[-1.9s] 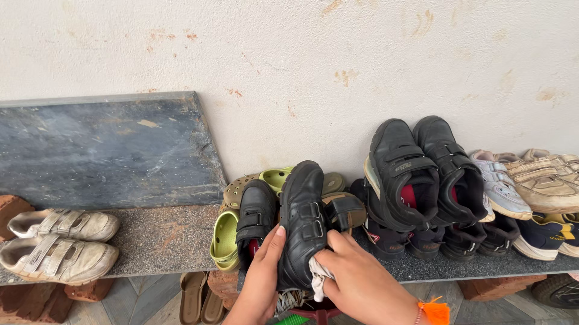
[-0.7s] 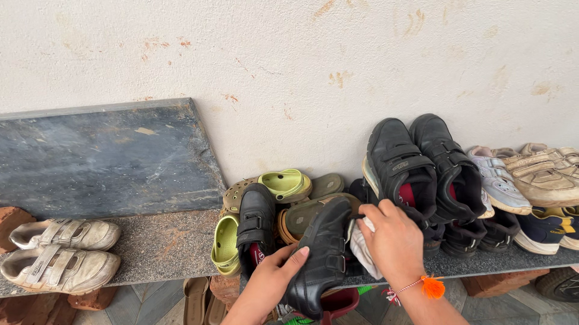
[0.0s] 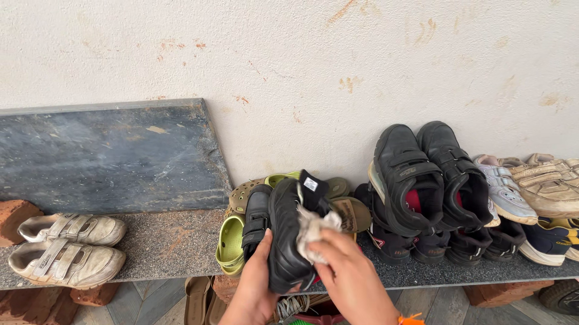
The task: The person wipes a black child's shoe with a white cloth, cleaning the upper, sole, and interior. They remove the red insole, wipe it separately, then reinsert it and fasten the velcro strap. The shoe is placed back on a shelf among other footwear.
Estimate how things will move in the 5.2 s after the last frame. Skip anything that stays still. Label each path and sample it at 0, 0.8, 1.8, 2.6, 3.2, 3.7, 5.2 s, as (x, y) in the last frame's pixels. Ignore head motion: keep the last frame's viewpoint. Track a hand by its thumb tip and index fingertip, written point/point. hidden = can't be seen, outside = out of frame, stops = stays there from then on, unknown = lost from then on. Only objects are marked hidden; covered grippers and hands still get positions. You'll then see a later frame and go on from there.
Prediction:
black child's velcro shoe: (291, 235) (326, 251) (286, 222) (290, 218) (330, 241) (318, 233) (331, 221)
white cloth: (316, 233) hidden (372, 211) (317, 233) hidden hidden (318, 289)
left hand: (268, 233)/(295, 240) (308, 248)/(300, 239) (254, 229)/(278, 223) (261, 226)/(281, 224) (304, 246)/(306, 232) (291, 236)/(300, 230) (310, 253)/(288, 214)
right hand: (316, 262)/(311, 245) (313, 269)/(314, 244) (384, 210)/(400, 188) (314, 262)/(314, 240) (325, 263)/(328, 236) (322, 261)/(318, 239) (327, 269)/(321, 246)

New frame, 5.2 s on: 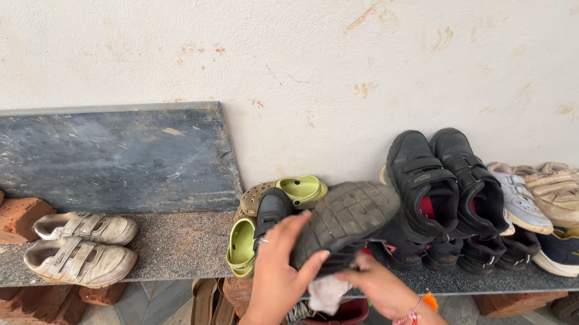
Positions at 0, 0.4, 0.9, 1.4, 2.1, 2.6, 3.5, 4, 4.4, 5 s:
black child's velcro shoe: (344, 224) (317, 214) (289, 214) (294, 234) (322, 237) (328, 238) (312, 215) (312, 213) (320, 213) (330, 213)
white cloth: (327, 292) (342, 264) (361, 226) (346, 219) (349, 227) (350, 224) (351, 216) (349, 220) (355, 222) (348, 255)
left hand: (324, 254)/(303, 215) (292, 229)/(286, 208) (260, 225)/(281, 216) (274, 239)/(304, 242) (294, 238)/(305, 239) (301, 243)/(308, 243) (323, 252)/(285, 229) (325, 255)/(280, 219) (330, 258)/(284, 220) (331, 258)/(322, 223)
right hand: (338, 272)/(332, 250) (346, 261)/(341, 233) (382, 224)/(374, 208) (354, 248)/(366, 216) (327, 271)/(323, 243) (333, 264)/(329, 235) (330, 244)/(345, 220) (340, 253)/(341, 233) (342, 251)/(344, 235) (343, 235)/(340, 225)

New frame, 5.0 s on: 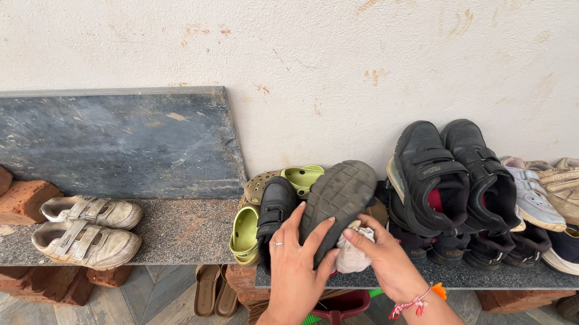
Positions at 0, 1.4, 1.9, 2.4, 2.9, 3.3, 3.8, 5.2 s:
black child's velcro shoe: (337, 208) (337, 206) (338, 206) (338, 208) (338, 207) (340, 214) (337, 216) (339, 223)
white cloth: (354, 250) (354, 249) (354, 249) (354, 249) (355, 249) (360, 245) (361, 245) (368, 244)
left hand: (337, 254)/(328, 218) (331, 260)/(325, 222) (331, 260)/(327, 223) (331, 259)/(332, 228) (332, 260)/(323, 218) (309, 231)/(293, 203) (304, 234)/(307, 222) (320, 239)/(306, 214)
right hand: (350, 230)/(346, 219) (348, 232)/(349, 217) (348, 232)/(348, 218) (348, 232)/(348, 218) (348, 232)/(350, 218) (357, 226)/(355, 213) (358, 228)/(357, 212) (363, 230)/(356, 214)

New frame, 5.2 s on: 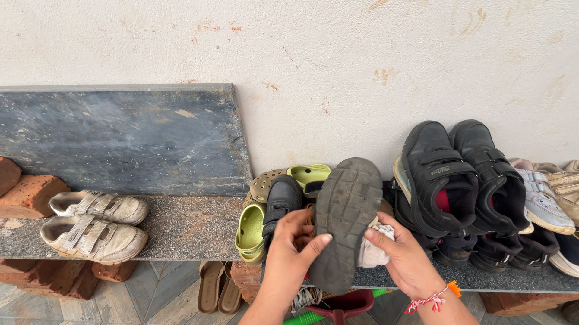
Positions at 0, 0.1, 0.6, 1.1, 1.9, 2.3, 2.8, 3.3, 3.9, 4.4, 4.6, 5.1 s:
black child's velcro shoe: (346, 223) (340, 224) (331, 229) (315, 220) (309, 224) (325, 209) (341, 246) (281, 215) (287, 220) (308, 232) (317, 239) (299, 230)
white cloth: (375, 246) (369, 249) (413, 198) (375, 229) (373, 224) (335, 235) (362, 211) (306, 264) (335, 267) (361, 233) (364, 228) (351, 255)
left hand: (326, 238)/(312, 214) (340, 249)/(308, 215) (340, 246)/(308, 215) (304, 227)/(301, 214) (303, 221)/(294, 215) (314, 234)/(303, 213) (327, 240)/(316, 227) (254, 225)/(283, 220) (252, 219)/(294, 206) (279, 222)/(320, 218) (285, 228)/(325, 220) (272, 225)/(314, 220)
right hand: (370, 231)/(363, 215) (369, 232)/(360, 218) (424, 201)/(433, 185) (372, 226)/(381, 210) (393, 220)/(387, 214) (334, 265)/(326, 241) (365, 240)/(354, 208) (303, 293)/(293, 272) (320, 285)/(323, 262) (357, 255)/(363, 233) (362, 249)/(369, 227) (338, 281)/(342, 263)

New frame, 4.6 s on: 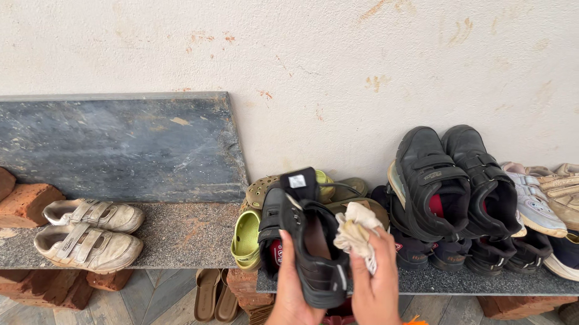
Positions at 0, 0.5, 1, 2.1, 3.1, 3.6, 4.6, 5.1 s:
black child's velcro shoe: (313, 244) (292, 236) (328, 258) (293, 229) (332, 233) (319, 220) stops
white cloth: (358, 232) (346, 260) (370, 231) (368, 301) (364, 288) (376, 267) (309, 271) (320, 240)
red insole with grey underside: (358, 258) (358, 258) (358, 258) (345, 254) (375, 220) (361, 200) (271, 218) (276, 216)
left hand: (281, 234)/(320, 225) (268, 230)/(309, 226) (299, 232)/(343, 243) (268, 220)/(307, 225) (323, 257)/(310, 226) (351, 257)/(323, 220) (251, 216)/(291, 204) (278, 216)/(314, 208)
right hand: (356, 253)/(363, 232) (333, 285)/(336, 267) (371, 235)/(375, 222) (357, 268)/(354, 248) (366, 252)/(371, 250) (376, 232)/(388, 238) (315, 302)/(309, 269) (337, 273)/(338, 242)

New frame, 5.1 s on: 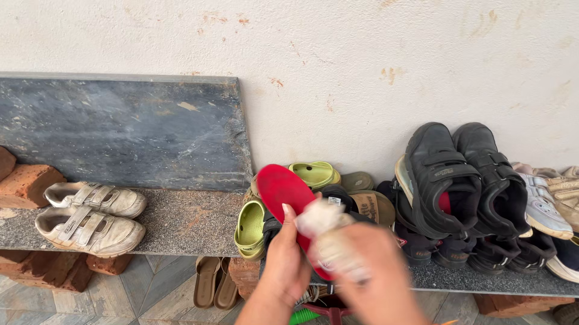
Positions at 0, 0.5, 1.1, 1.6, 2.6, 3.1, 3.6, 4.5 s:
white cloth: (326, 233) (380, 209) (383, 216) (379, 227) (380, 278) (371, 234) (324, 244) (353, 280)
red insole with grey underside: (291, 206) (365, 268) (372, 277) (352, 273) (331, 228) (299, 215) (299, 212) (307, 216)
left hand: (284, 208)/(320, 201) (352, 256)/(381, 282) (349, 258)/(374, 280) (338, 233)/(372, 275) (329, 242)/(321, 235) (300, 221)/(316, 217) (299, 223)/(327, 218) (310, 233)/(327, 222)
right hand: (343, 267)/(344, 235) (375, 234)/(382, 209) (374, 232)/(382, 212) (373, 235)/(382, 214) (362, 289)/(378, 267) (360, 251)/(376, 227) (333, 280)/(312, 260) (337, 271)/(337, 258)

